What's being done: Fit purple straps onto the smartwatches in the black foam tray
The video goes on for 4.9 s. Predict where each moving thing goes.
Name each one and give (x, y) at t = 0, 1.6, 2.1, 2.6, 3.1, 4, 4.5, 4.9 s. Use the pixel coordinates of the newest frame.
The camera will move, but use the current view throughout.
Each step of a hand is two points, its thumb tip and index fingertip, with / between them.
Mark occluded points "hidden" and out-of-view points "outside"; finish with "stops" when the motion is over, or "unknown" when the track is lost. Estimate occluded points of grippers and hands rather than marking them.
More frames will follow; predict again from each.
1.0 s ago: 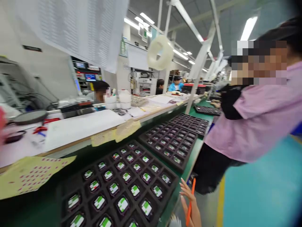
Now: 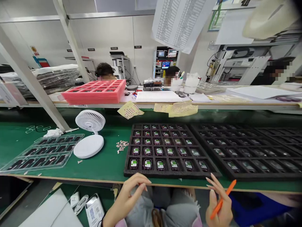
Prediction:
orange plastic stick: (223, 199) (234, 223) outside (173, 160) (166, 151) (160, 125) (167, 121) (166, 120)
purple smartwatch body: (146, 127) (146, 127) (146, 127) (146, 127) (146, 125) (146, 121) (150, 121) (152, 123)
purple smartwatch body: (154, 127) (154, 127) (154, 127) (154, 127) (154, 127) (153, 125) (159, 122) (159, 123)
right hand: (209, 191)/(209, 185) (221, 213)/(219, 203) (230, 222)/(228, 214) (166, 161)/(165, 153) (158, 160)/(156, 151) (153, 122)/(152, 124) (159, 120)/(157, 120) (160, 119)/(159, 120)

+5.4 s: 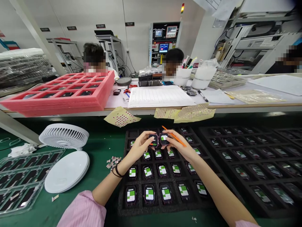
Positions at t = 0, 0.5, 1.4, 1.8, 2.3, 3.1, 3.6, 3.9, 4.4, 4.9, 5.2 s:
purple smartwatch body: (164, 140) (166, 141) (168, 135) (167, 137) stops
left hand: (155, 137)/(155, 134) (154, 137)/(155, 134) (153, 138)/(154, 133) (150, 135)/(154, 133) (154, 149)/(155, 132) (152, 137)/(152, 131) (154, 141)/(152, 132) (153, 137)/(152, 135) (155, 141)/(154, 134) (153, 137)/(153, 138) (157, 143)/(154, 138)

